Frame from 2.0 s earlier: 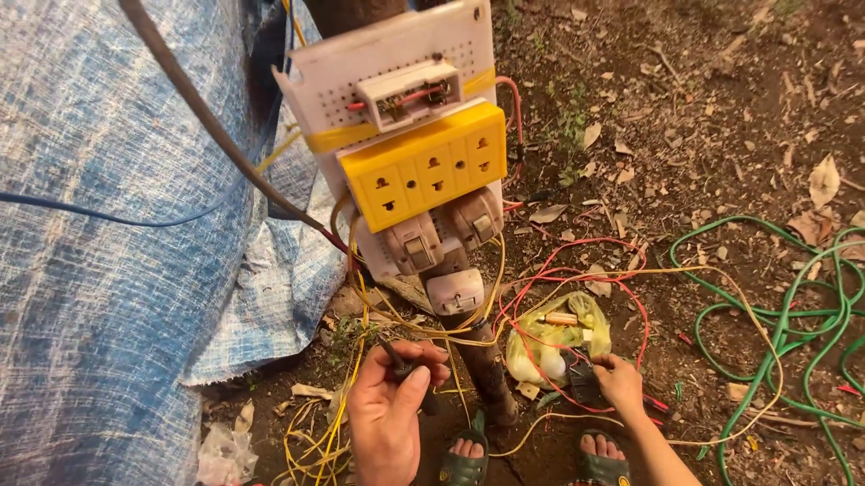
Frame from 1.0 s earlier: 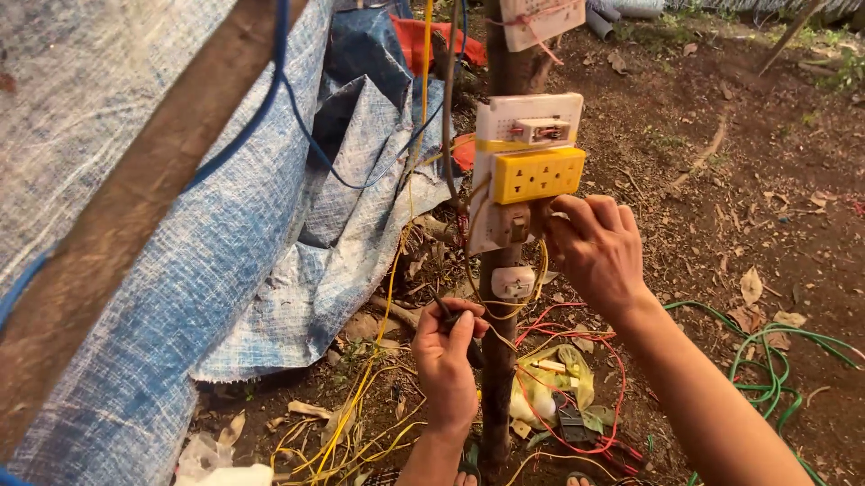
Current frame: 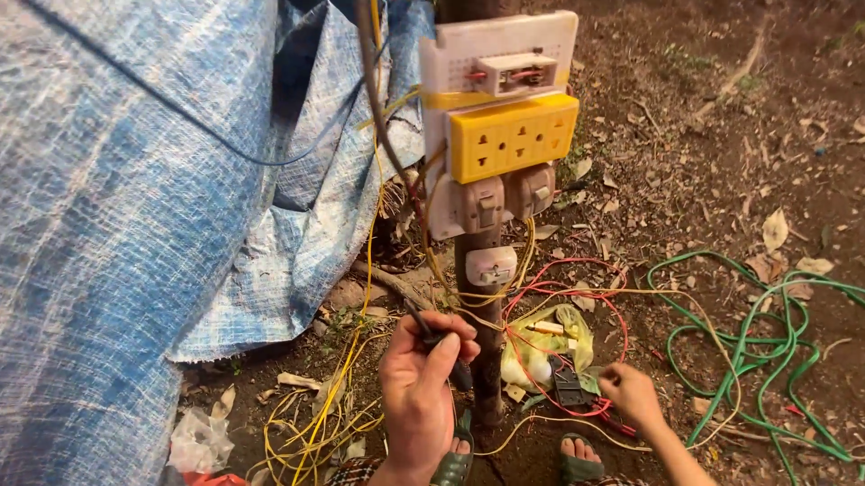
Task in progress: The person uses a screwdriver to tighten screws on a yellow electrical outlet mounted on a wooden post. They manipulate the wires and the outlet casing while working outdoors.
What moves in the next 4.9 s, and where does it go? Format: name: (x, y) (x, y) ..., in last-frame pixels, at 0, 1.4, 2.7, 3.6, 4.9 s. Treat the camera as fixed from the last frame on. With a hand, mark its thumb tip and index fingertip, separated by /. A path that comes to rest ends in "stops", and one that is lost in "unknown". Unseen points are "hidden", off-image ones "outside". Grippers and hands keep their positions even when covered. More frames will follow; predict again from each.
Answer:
black-handled screwdriver: (435, 344) (562, 331) (610, 226) (556, 224) (593, 230)
left hand: (455, 342)/(453, 330) (469, 383)/(457, 324) (513, 214)/(495, 173) (469, 228)/(449, 189) (445, 223)/(416, 199)
right hand: (600, 380)/(598, 380) (584, 404)/(571, 348) (628, 247)/(629, 217) (569, 245)/(565, 216) (622, 257)/(628, 228)

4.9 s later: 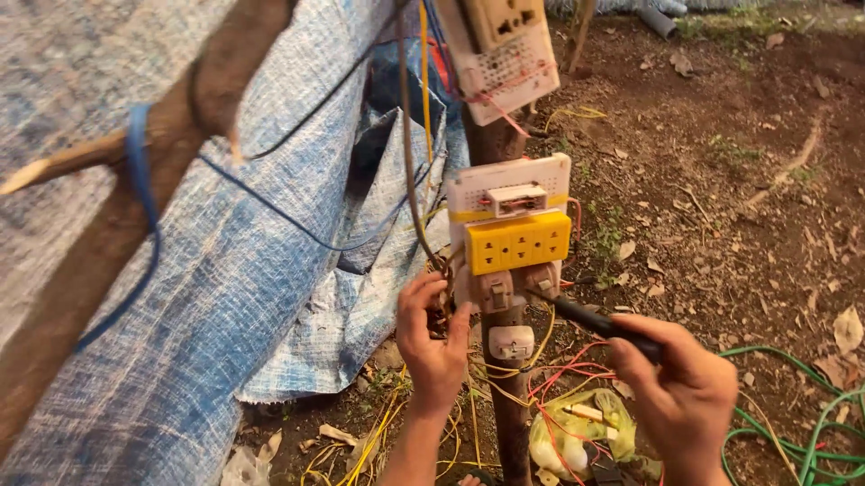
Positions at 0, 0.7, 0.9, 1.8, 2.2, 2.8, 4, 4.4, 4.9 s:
black-handled screwdriver: (592, 321) (650, 328) (637, 332) (603, 323) (588, 320) (572, 324) (643, 326) (677, 340) (648, 355)
left hand: (470, 305)/(448, 285) (468, 300)/(455, 291) (460, 290)/(439, 277) (481, 296)/(463, 279) (502, 317)/(476, 284) (512, 316)/(469, 281) (491, 290)/(430, 249) (494, 279)/(434, 236) (495, 274)/(446, 234)
right hand: (616, 348)/(622, 323) (694, 355)/(696, 328) (679, 360)/(680, 331) (633, 345)/(638, 319) (617, 350)/(628, 325) (591, 352)/(597, 332) (688, 366)/(697, 343) (746, 398)/(749, 360) (681, 377)/(695, 348)

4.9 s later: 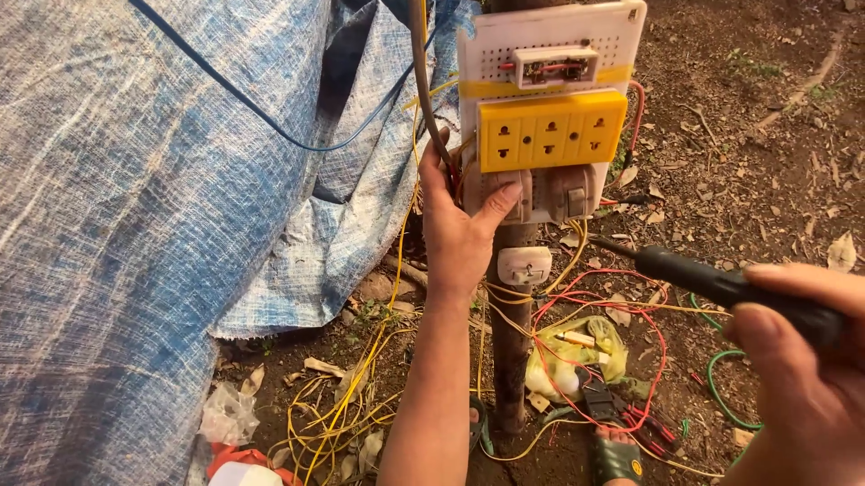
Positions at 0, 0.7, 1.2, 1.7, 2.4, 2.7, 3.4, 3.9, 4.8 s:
black-handled screwdriver: (710, 282) (753, 299) (782, 305) (806, 317) (789, 267) (790, 272) (792, 275) (791, 275) (806, 271)
left hand: (518, 185)/(452, 135) (514, 197)/(436, 137) (519, 207)/(443, 133) (515, 196)/(460, 142) (522, 214)/(466, 145) (521, 207)/(468, 146) (517, 207)/(469, 144) (518, 213)/(436, 138) (530, 225)/(504, 202)
right hand: (758, 307)/(775, 272) (814, 340)/(830, 297) (862, 358)/outside outside outside outside outside (863, 296)/outside outside

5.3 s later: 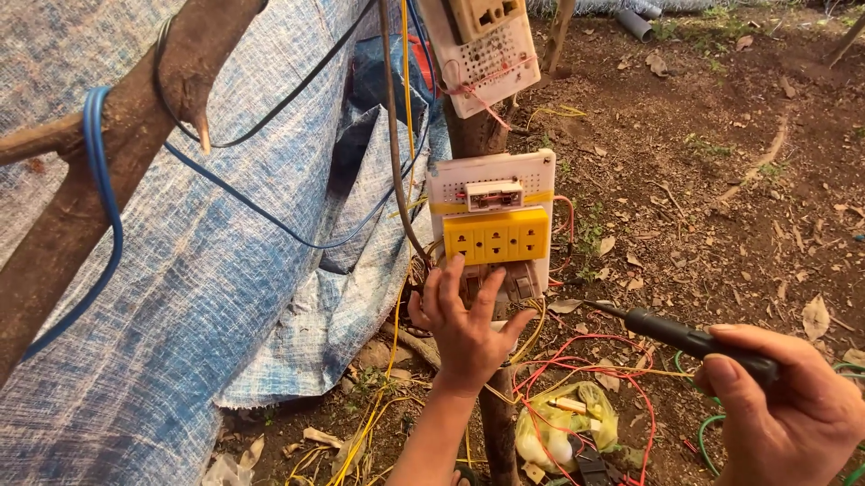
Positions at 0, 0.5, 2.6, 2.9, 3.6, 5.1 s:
black-handled screwdriver: (673, 333) (661, 335) (573, 444) (573, 443) (607, 376) (523, 318)
right hand: (715, 349)/(728, 328) (700, 352)/(711, 328) (581, 462)/(578, 464) (566, 461)/(575, 460) (567, 362)/(564, 352) (492, 295)/(495, 293)

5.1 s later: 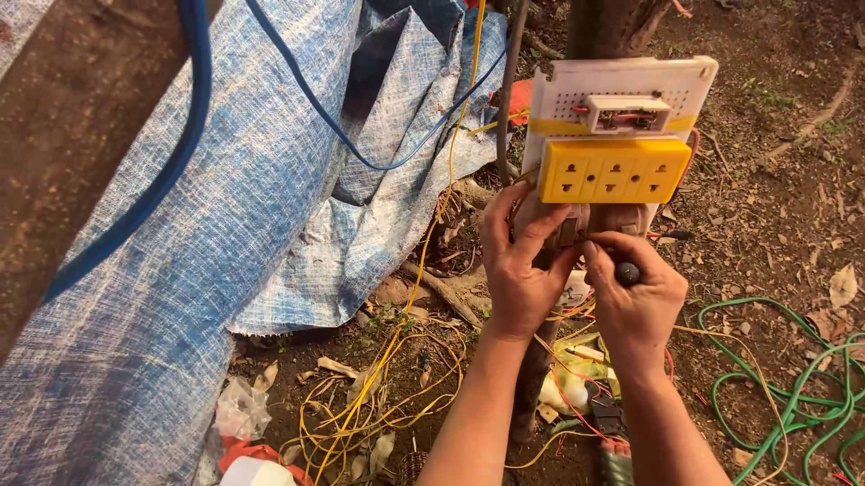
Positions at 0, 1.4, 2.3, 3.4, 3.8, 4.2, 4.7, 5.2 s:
black-handled screwdriver: (626, 271) (721, 301) (654, 281) (623, 287) (629, 282) (634, 280) (620, 280) (627, 270)
right hand: (588, 242)/(591, 240) (674, 292)/(678, 257) (653, 302)/(677, 286) (618, 309)/(651, 302) (619, 301)/(649, 297) (634, 297)/(671, 274) (597, 291)/(655, 287) (625, 287)/(649, 282)

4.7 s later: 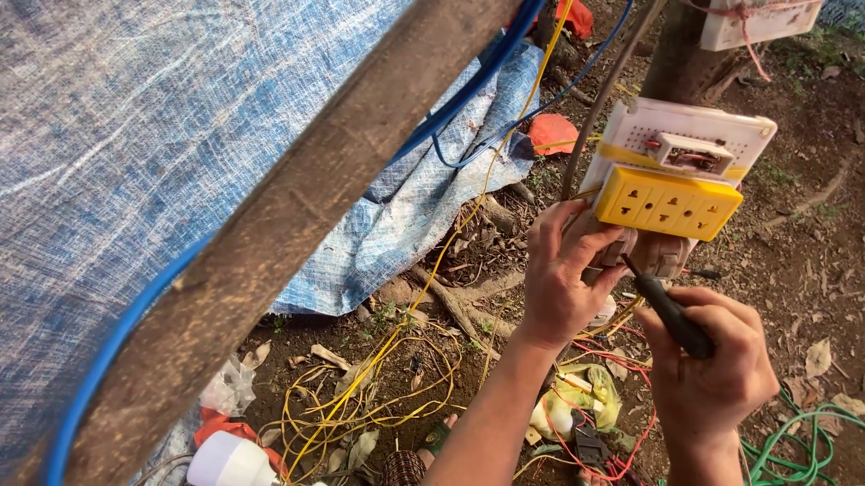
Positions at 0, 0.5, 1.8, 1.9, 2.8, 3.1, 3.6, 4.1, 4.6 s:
black-handled screwdriver: (662, 302) (671, 294) (674, 294) (671, 288) (670, 290) (677, 298) (657, 285) (659, 289) (671, 289)
right hand: (638, 309)/(694, 313) (666, 310)/(691, 308) (670, 315)/(703, 307) (683, 324)/(715, 295) (697, 317)/(701, 335) (671, 322)/(737, 329) (691, 312)/(686, 299) (658, 309)/(706, 340) (688, 331)/(692, 296)

